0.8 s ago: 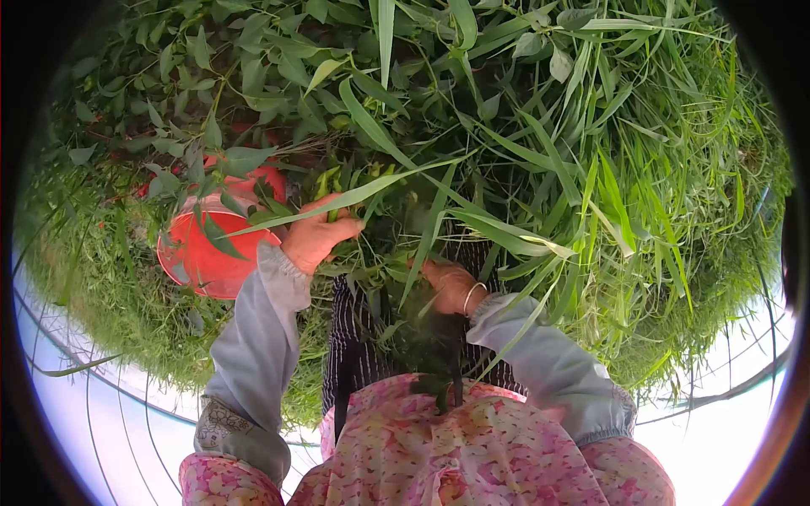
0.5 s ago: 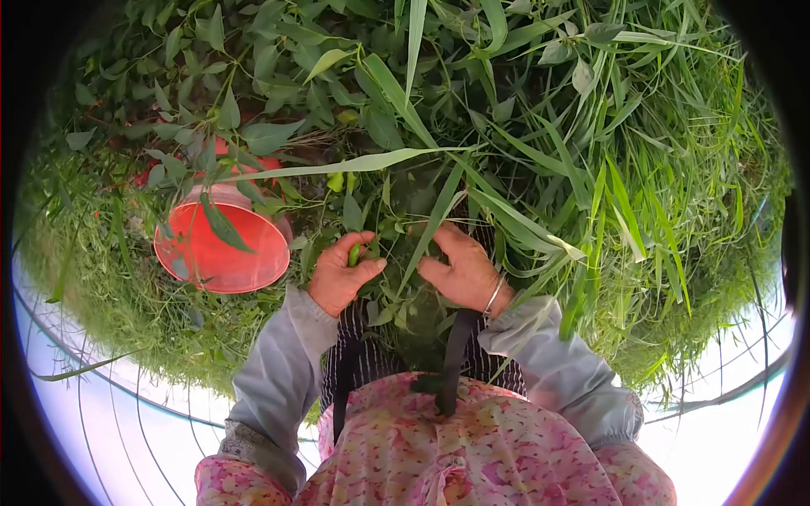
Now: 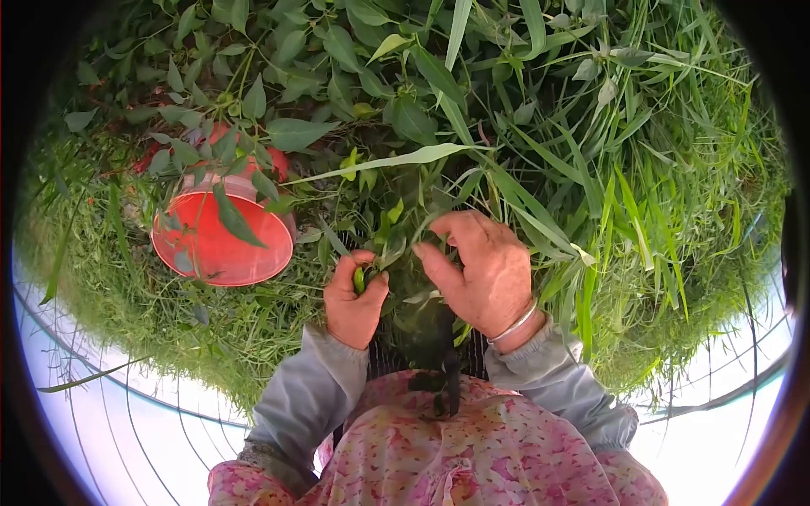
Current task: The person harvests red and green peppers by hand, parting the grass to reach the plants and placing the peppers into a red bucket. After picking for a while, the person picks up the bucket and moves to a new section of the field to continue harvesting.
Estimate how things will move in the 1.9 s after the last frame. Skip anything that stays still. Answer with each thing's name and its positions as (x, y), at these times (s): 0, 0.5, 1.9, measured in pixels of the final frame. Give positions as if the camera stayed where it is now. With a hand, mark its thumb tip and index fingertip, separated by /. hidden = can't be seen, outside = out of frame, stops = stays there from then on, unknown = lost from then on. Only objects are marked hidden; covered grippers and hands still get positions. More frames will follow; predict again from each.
small green pepper: (359, 280) (350, 273) (235, 249)
left hand: (383, 274)/(376, 259) (384, 271)/(379, 258) (243, 241)/(243, 237)
right hand: (421, 251)/(444, 230) (391, 292)/(386, 271) (366, 316)/(376, 312)

